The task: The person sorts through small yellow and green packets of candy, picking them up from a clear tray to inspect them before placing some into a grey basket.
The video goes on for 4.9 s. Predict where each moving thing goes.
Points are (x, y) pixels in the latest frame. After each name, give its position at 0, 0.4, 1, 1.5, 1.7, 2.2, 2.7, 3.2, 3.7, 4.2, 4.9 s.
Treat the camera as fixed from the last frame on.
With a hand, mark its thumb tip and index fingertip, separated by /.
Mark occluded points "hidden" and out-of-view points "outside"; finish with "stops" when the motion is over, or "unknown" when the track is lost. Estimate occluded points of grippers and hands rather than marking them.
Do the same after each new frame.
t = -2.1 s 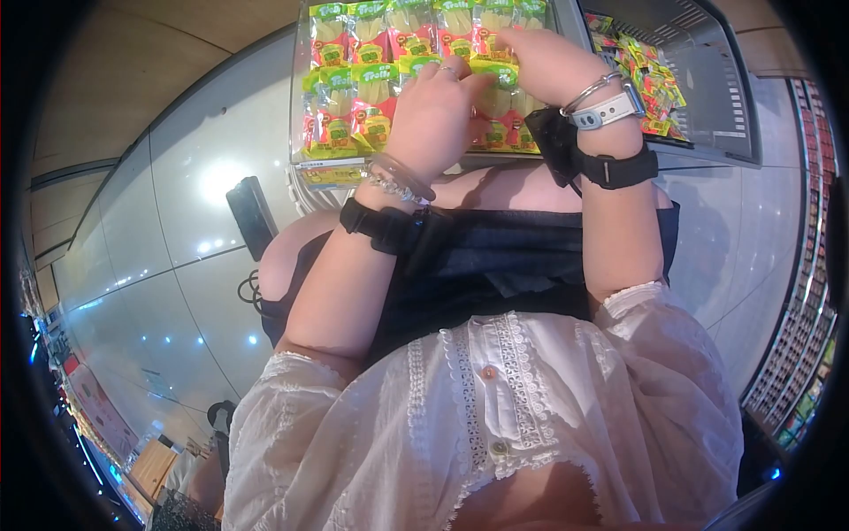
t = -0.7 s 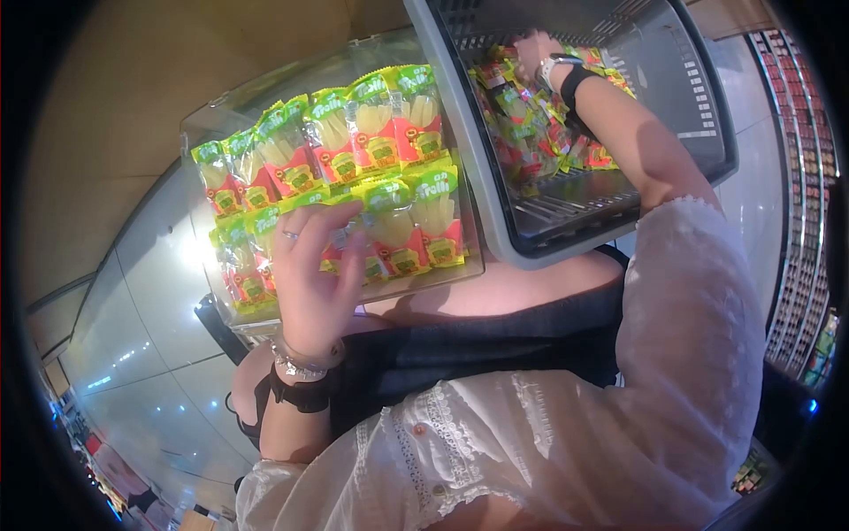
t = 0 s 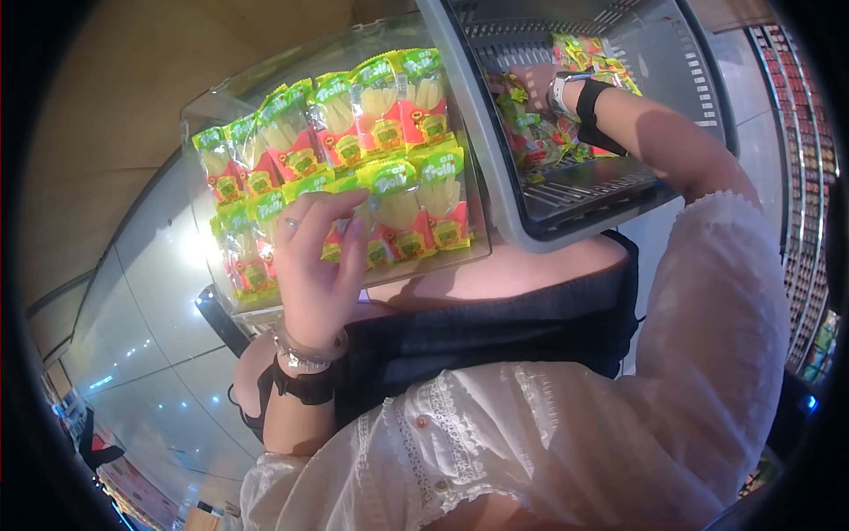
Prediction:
bunch of yellow-green candy packets: hidden (521, 99) (554, 84) (553, 59) (551, 54) (475, 354) (321, 230) (337, 232) (424, 97) (381, 107) (419, 139)
yellow-green Trolli candy packet: hidden hidden hidden hidden hidden (372, 230) (196, 297) (174, 332) (123, 365) (119, 357) (137, 276)
yellow-green Trolli candy packet: hidden hidden hidden hidden hidden hidden (248, 311) (245, 280) (296, 166) (318, 140) (325, 141)
left hand: (351, 223)/(358, 201) (349, 227)/(356, 204) (342, 233)/(349, 210) (336, 241)/(341, 220) (334, 251)/(339, 224) (366, 367)/(350, 253) (244, 272)/(261, 215) (229, 253)/(236, 210) (172, 242)/(181, 211) (169, 251)/(173, 227) (189, 194)/(173, 185)
right hand: (533, 108)/(514, 69) (520, 112)/(515, 86) (531, 117)/(529, 110) (523, 96)/(519, 86) (553, 68)/(549, 54) (399, 314)/(357, 198) (262, 220)/(262, 159) (301, 244)/(278, 192) (395, 103)/(373, 52) (337, 93)/(330, 71) (345, 111)/(354, 48)

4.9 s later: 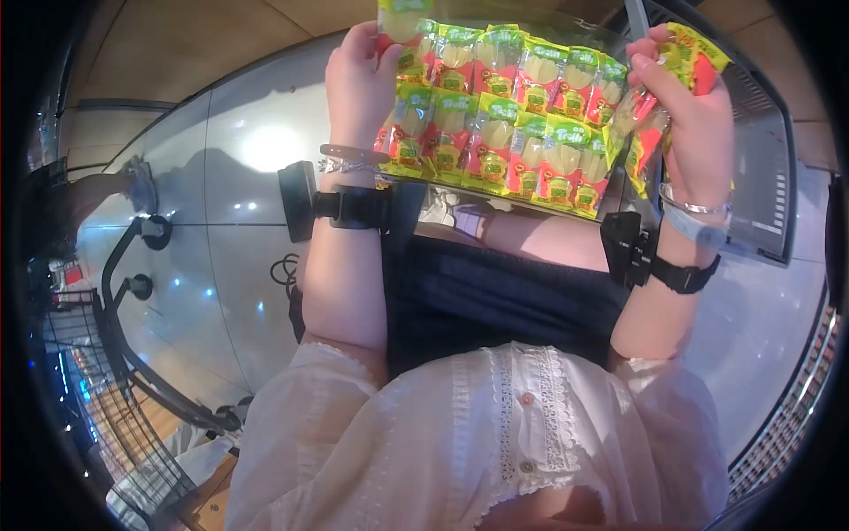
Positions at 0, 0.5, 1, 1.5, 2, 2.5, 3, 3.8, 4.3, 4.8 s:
bunch of yellow-green candy packets: (663, 100) (683, 141) (600, 162) (568, 140) (602, 113) (652, 142) (658, 138) (644, 121) (646, 108) (678, 94)
yellow-green Trolli candy packet: (406, 33) (456, 76) (456, 76) (456, 76) (456, 76) (456, 76) hidden hidden hidden hidden
yellow-green Trolli candy packet: hidden hidden (567, 181) (523, 111) (420, 63) (383, 27) (454, 67) (446, 53) hidden hidden
left hand: (398, 47)/(384, 32) (381, 61)/(375, 31) (472, 95)/(464, 72) (502, 131)/(505, 98) (387, 61)/(385, 57) (360, 46)/(352, 48) (461, 22)/(455, 22) (456, 10)/outside (577, 140)/(625, 71) (648, 148)/(635, 64)
right hand: (641, 61)/(647, 37) (670, 104)/(693, 76) (609, 111)/(601, 59) (553, 75)/(547, 52) (596, 55)/(598, 36) (692, 63)/(688, 39) (696, 57)/(689, 34) (664, 37)/(659, 16) (676, 29)/(664, 17) (714, 50)/(694, 7)

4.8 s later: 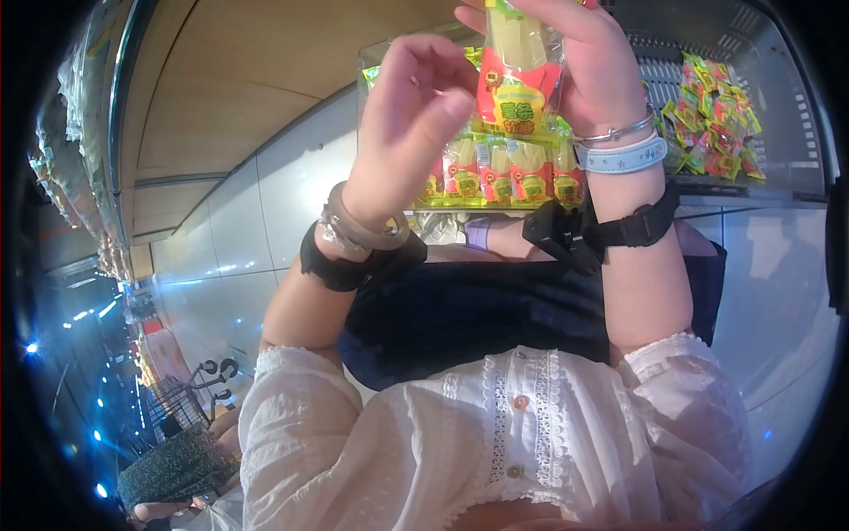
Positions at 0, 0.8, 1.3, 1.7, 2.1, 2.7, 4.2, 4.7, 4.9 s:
bunch of yellow-green candy packets: (528, 53) (557, 40) hidden hidden hidden hidden hidden hidden hidden
yellow-green Trolli candy packet: hidden hidden (523, 37) (437, 28) (495, 58) (500, 56) (411, 86) stops
left hand: (492, 123)/(468, 54) (435, 72)/(431, 63) (439, 54)/(422, 26) (455, 39)/(450, 19) (488, 83)/(522, 47) (506, 48)/(504, 36) (344, 87)/(346, 70) (345, 87)/(347, 74) (348, 89)/(353, 73)
right hand: outside outside outside (482, 20)/outside outside outside (597, 77)/(597, 76) (610, 88)/(601, 87) (616, 97)/(603, 96)

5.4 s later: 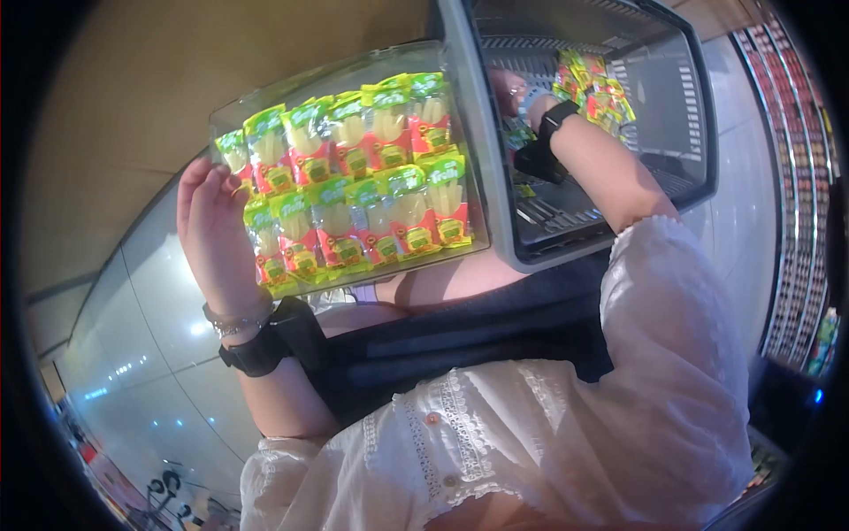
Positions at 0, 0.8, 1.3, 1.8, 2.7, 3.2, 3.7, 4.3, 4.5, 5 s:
bunch of yellow-green candy packets: hidden (495, 120) (505, 113) (507, 87) (576, 107) (300, 314) (260, 297) (163, 289) (159, 303) (159, 320)
yellow-green Trolli candy packet: hidden hidden hidden hidden hidden (270, 270) (202, 224) (335, 157) (265, 240) (259, 269)
left hand: (210, 178)/(209, 159) (210, 177)/(210, 160) (206, 179)/(208, 158) (141, 221)/(140, 196) (328, 242)/(349, 220) (198, 261)/(269, 186) (192, 230)/(224, 209) (102, 272)/(113, 237) (102, 296)/(98, 261) (89, 289)/(98, 275)
right hand: (472, 95)/(452, 86) (502, 161)/(497, 136) (505, 163)/(492, 141) (504, 112)/(500, 102) (605, 119)/(601, 81) (310, 324)/(282, 302) (291, 308)/(205, 230) (353, 151)/(345, 120) (278, 225)/(277, 220) (263, 257)/(261, 248)

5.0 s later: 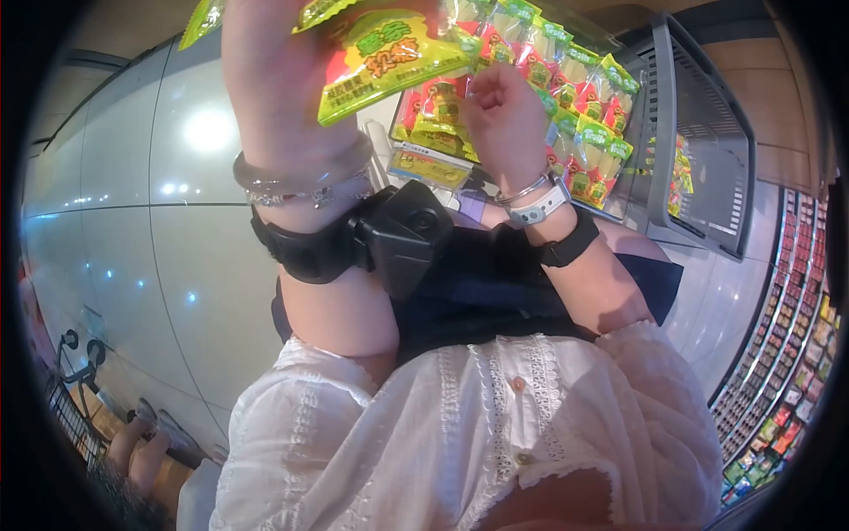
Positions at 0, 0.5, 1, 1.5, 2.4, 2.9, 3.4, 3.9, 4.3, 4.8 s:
bunch of yellow-green candy packets: (371, 53) (435, 50) (539, 101) (539, 103) (481, 43) (338, 56) (327, 63) (383, 34) (432, 62) (430, 68)
yellow-green Trolli candy packet: hidden hidden (534, 24) (542, 32) outside (658, 57) (496, 108) hidden hidden hidden
yellow-green Trolli candy packet: hidden hidden hidden hidden hidden hidden hidden outside (447, 5) outside
left hand: outside outside (589, 46)/(589, 40) (592, 71)/(588, 57) outside outside outside outside outside outside
right hand: (463, 105)/(469, 95) (484, 111)/(486, 82) (616, 110)/(614, 64) (625, 91)/(625, 55) unknown

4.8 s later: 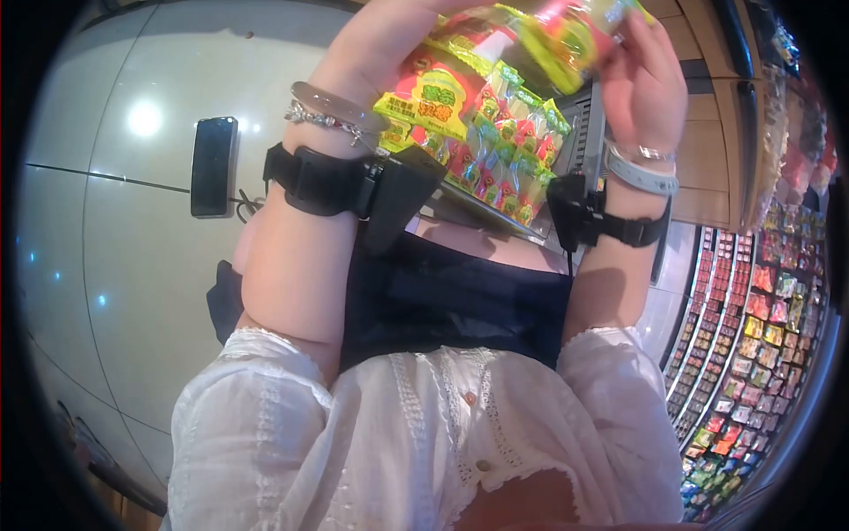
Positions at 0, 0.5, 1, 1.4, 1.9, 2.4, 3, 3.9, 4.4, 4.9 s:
bunch of yellow-green candy packets: (438, 80) (440, 70) (465, 109) (441, 124) (451, 95) (451, 90) (492, 96) hidden hidden hidden
yellow-green Trolli candy packet: (581, 37) (473, 148) hidden hidden hidden hidden hidden hidden hidden hidden
yellow-green Trolli candy packet: hidden hidden (519, 69) (602, 78) (615, 177) (494, 162) hidden hidden hidden hidden
left hand: outside outside (534, 52)/outside (515, 56)/outside (483, 31)/outside (471, 20)/outside (521, 53)/outside (461, 159)/(512, 137) (471, 182)/(524, 137) (510, 145)/(549, 116)
right hand: (640, 18)/outside (499, 125)/(493, 121) (570, 60)/(543, 53) (653, 87)/(632, 62) (647, 150)/(640, 146) (514, 150)/(508, 143) (537, 98)/(509, 80) (558, 175)/(573, 148) (599, 213)/(595, 182) (536, 182)/(551, 151)

